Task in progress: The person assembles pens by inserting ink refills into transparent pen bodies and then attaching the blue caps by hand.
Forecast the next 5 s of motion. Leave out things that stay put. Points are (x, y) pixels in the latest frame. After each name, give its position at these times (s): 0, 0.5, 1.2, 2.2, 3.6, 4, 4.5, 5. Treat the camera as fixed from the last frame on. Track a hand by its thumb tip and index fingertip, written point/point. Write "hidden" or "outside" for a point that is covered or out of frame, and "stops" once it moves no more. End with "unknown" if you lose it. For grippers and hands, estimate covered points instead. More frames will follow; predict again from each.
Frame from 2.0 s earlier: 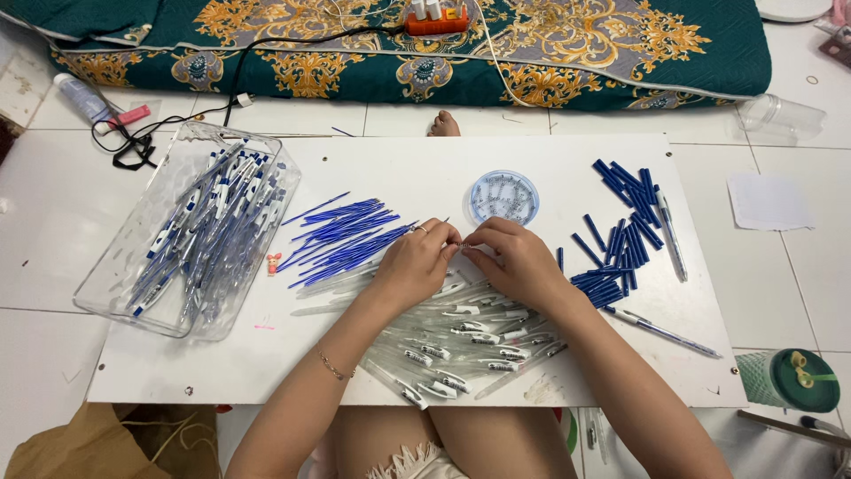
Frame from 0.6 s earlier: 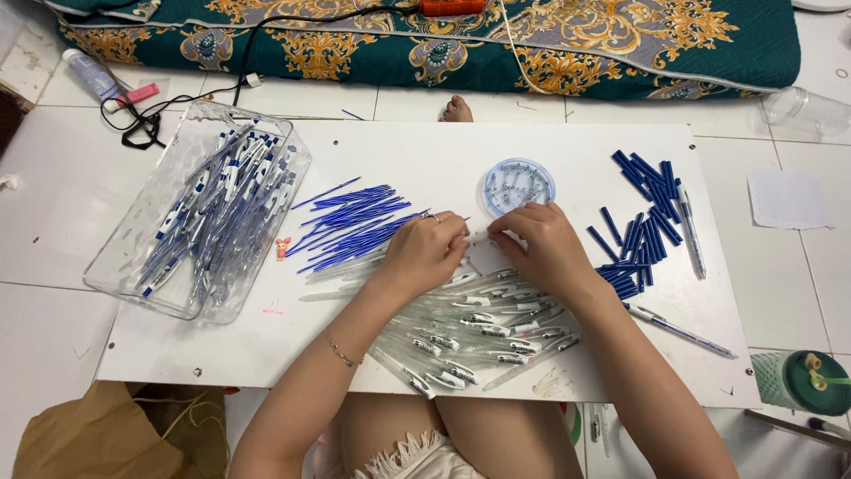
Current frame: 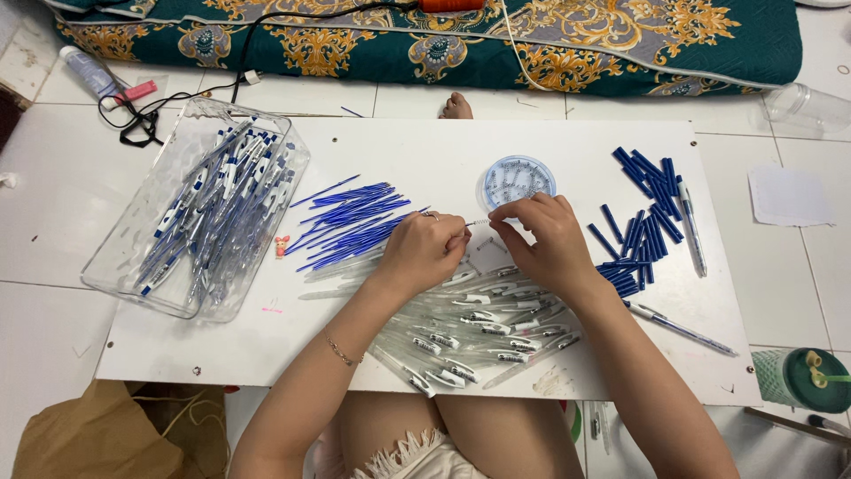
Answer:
thin blue ink refill: (468, 224) (458, 209) (448, 199) (469, 216) hidden hidden hidden hidden
clear pen body with white clip: hidden hidden hidden (493, 214) (466, 212) (481, 211) stops
dark blue pen cap: hidden hidden hidden hidden hidden hidden (541, 189) (523, 199)
left hand: (457, 241)/(445, 251) (454, 215)/(450, 211) (442, 206)/(445, 215) (465, 220)/(462, 221) (457, 220)/(471, 196) (463, 212)/(482, 193) stops
right hand: (500, 223)/(494, 220) (478, 240)/(480, 222) (468, 275)/(472, 271) (494, 214)/(487, 208) (575, 241)/(598, 241) (578, 247)/(587, 250) (538, 194)/(546, 189) (534, 202)/(537, 201)

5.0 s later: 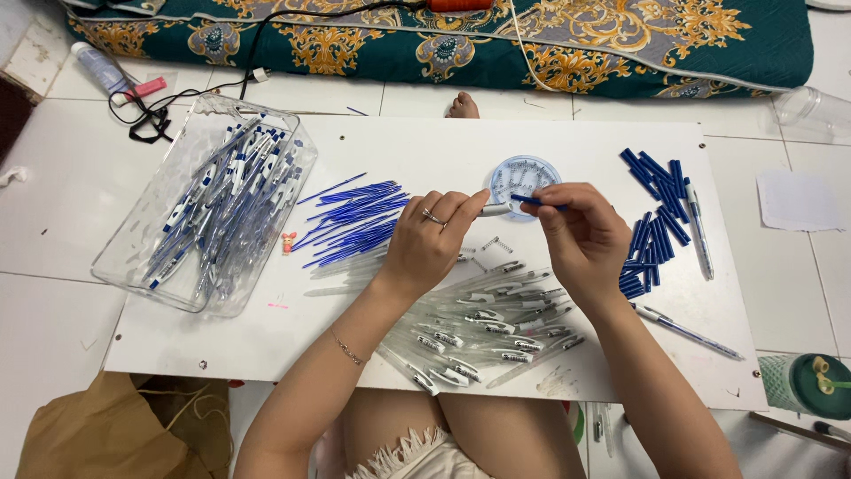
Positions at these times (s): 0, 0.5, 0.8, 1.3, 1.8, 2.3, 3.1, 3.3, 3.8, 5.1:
clear pen body with white clip: (491, 209) (487, 212) (489, 215) (489, 223) (485, 213) (229, 145) hidden hidden hidden hidden
dark blue pen cap: (531, 200) (531, 207) (523, 211) (512, 223) (510, 211) (255, 121) hidden hidden hidden hidden
left hand: (469, 207)/(488, 193) (466, 210)/(485, 188) (464, 212)/(489, 192) (462, 215)/(490, 196) (463, 209)/(479, 192) (256, 176)/(244, 161) (405, 225)/(401, 225) (405, 222)/(401, 225) (404, 213)/(399, 215) (428, 217)/(432, 206)
right hand: (542, 203)/(544, 202) (546, 203)/(543, 198) (536, 208)/(523, 204) (511, 221)/(501, 213) (513, 220)/(506, 186) (508, 216)/(503, 210) (514, 222)/(519, 212) (514, 219)/(521, 209) (513, 220)/(524, 209) (514, 207)/(515, 196)

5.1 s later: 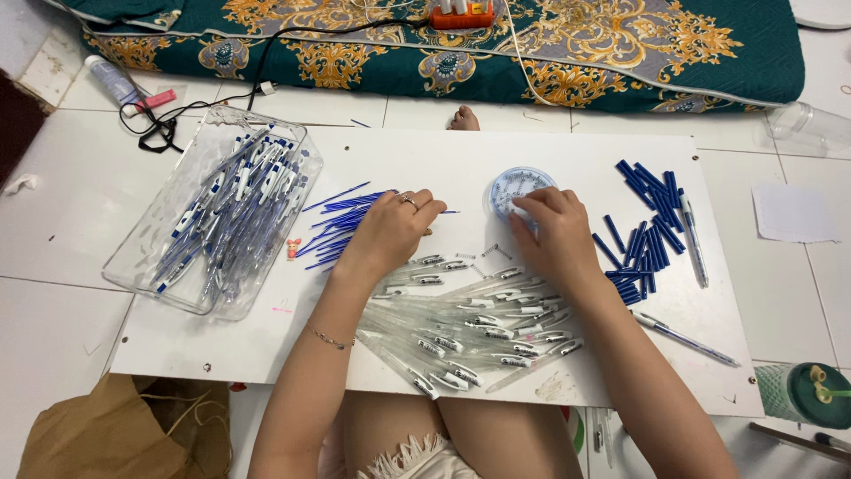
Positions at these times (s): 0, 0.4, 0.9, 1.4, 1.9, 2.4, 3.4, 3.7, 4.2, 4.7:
thin blue ink refill: (441, 212) (444, 217) (460, 223) (467, 228) (470, 225) (469, 225) (441, 189) (449, 195) (419, 175) (452, 206)
clear pen body with white clip: hidden hidden hidden hidden hidden (446, 265) (446, 266) (458, 266) (492, 204) (512, 217)
small metal spring: hidden hidden (487, 225) (483, 231) (485, 228) (484, 226) (449, 187) (457, 195) (428, 172) (463, 206)
left hand: (430, 223)/(434, 213) (430, 230)/(433, 219) (448, 220)/(448, 223) (451, 223)/(453, 229) (452, 222)/(455, 229) (454, 224)/(457, 228) (418, 193)/(437, 188) (430, 200)/(443, 193) (406, 181)/(415, 176) (441, 206)/(447, 204)
right hand: (513, 214)/(514, 203) (513, 226)/(511, 220) (492, 231)/(493, 209) (491, 232)/(488, 212) (491, 231)/(486, 212) (493, 229)/(489, 211) (456, 289)/(459, 281) (462, 278)/(462, 266) (508, 216)/(515, 204) (500, 220)/(506, 211)

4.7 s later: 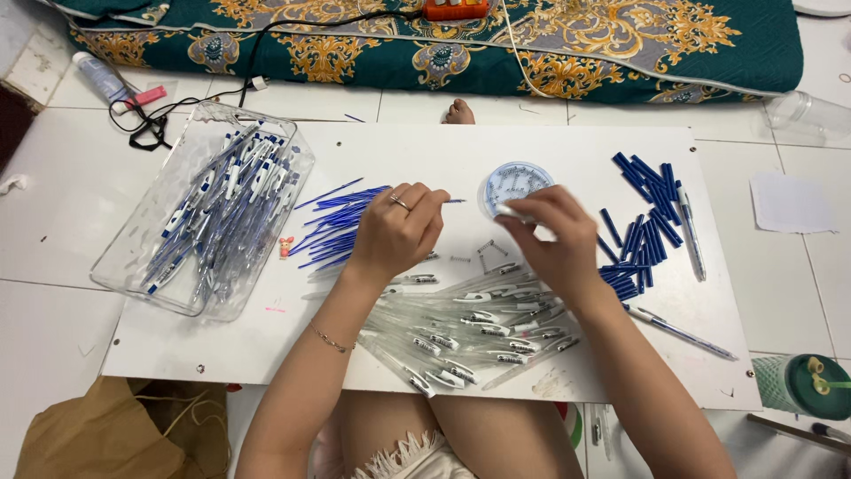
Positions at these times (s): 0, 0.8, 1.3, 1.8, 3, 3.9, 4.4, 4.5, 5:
clear pen body with white clip: (511, 212) (489, 227) (490, 230) (470, 207) (474, 216) (473, 211) (470, 213) (470, 215) (470, 221)
dark blue pen cap: hidden hidden hidden hidden (535, 210) (508, 210) (504, 214) (504, 215) (502, 226)
left hand: (438, 202)/(444, 199) (467, 247)/(494, 224) (477, 233)/(478, 227) (458, 216)/(466, 204) (453, 207)/(456, 213) (451, 201)/(452, 209) (449, 201)/(446, 209) (448, 203)/(447, 213) (452, 209)/(450, 216)
right hand: (498, 215)/(504, 205) (483, 226)/(487, 223) (513, 236)/(506, 207) (598, 242)/(603, 237) (542, 209)/(546, 198) (508, 216)/(509, 199) (504, 217)/(500, 206) (502, 219)/(499, 208) (501, 223)/(496, 216)

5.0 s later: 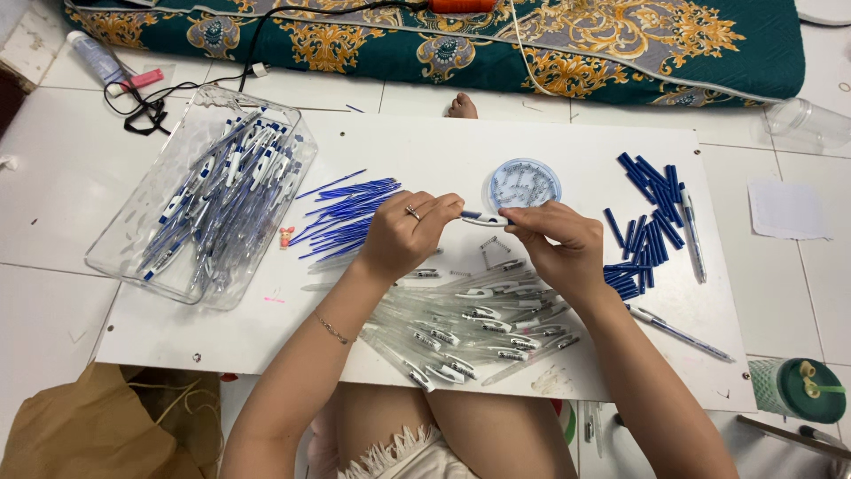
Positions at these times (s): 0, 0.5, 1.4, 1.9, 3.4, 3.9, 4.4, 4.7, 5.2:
clear pen body with white clip: (476, 217) (479, 216) (483, 214) (477, 221) (227, 144) hidden hidden hidden hidden
thin blue ink refill: hidden hidden hidden hidden hidden hidden (415, 194) (439, 206) (448, 214)
left hand: (459, 203)/(456, 211) (462, 203)/(459, 212) (457, 205)/(461, 210) (456, 210)/(460, 213) (254, 171)/(235, 157) (406, 217)/(393, 213) (405, 200)/(397, 200) (428, 213)/(421, 210) (437, 220)/(431, 216)
right hand: (508, 220)/(504, 213) (510, 217)/(509, 212) (518, 214)/(518, 207) (507, 226)/(507, 217) (515, 208)/(511, 195) (518, 215)/(516, 203) (536, 201)/(525, 189) (533, 201)/(529, 193) (526, 203)/(527, 199)

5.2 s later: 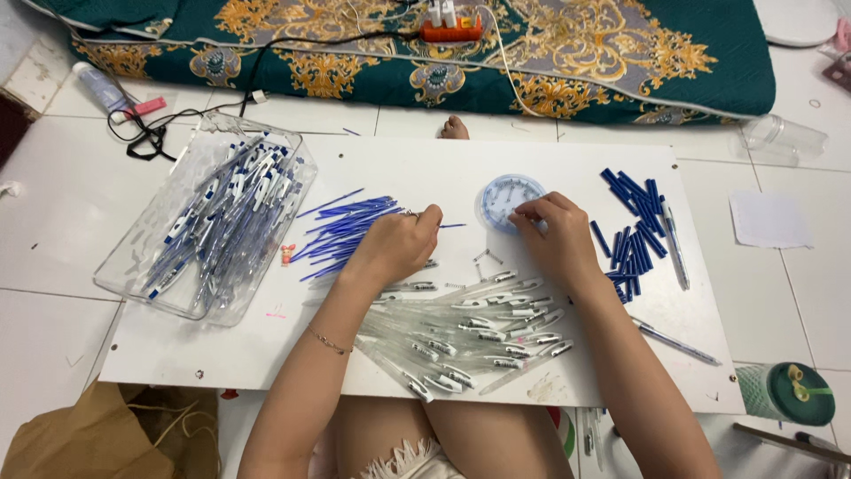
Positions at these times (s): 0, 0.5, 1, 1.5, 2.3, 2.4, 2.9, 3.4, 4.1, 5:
thin blue ink refill: (444, 226) (472, 228) (466, 228) (469, 229) (468, 220) (467, 219) (476, 226) (471, 222) (437, 209) (464, 231)
clear pen body with white clip: hidden hidden hidden hidden hidden hidden hidden hidden (462, 241) (486, 230)
left hand: (433, 232)/(428, 228) (477, 236)/(476, 234) (479, 236)/(480, 241) (473, 236)/(471, 234) (470, 232)/(470, 231) (464, 227)/(469, 226) (463, 226)/(470, 236) (462, 227)/(470, 226) (432, 212)/(435, 219) (449, 233)/(449, 237)
right hand: (517, 214)/(518, 210) (484, 231)/(482, 214) (479, 230)/(476, 227) (479, 229)/(476, 220) (485, 229)/(474, 226) (508, 218)/(496, 215) (518, 213)/(502, 219) (528, 203)/(520, 197) (474, 239)/(467, 230) (484, 231)/(479, 222)

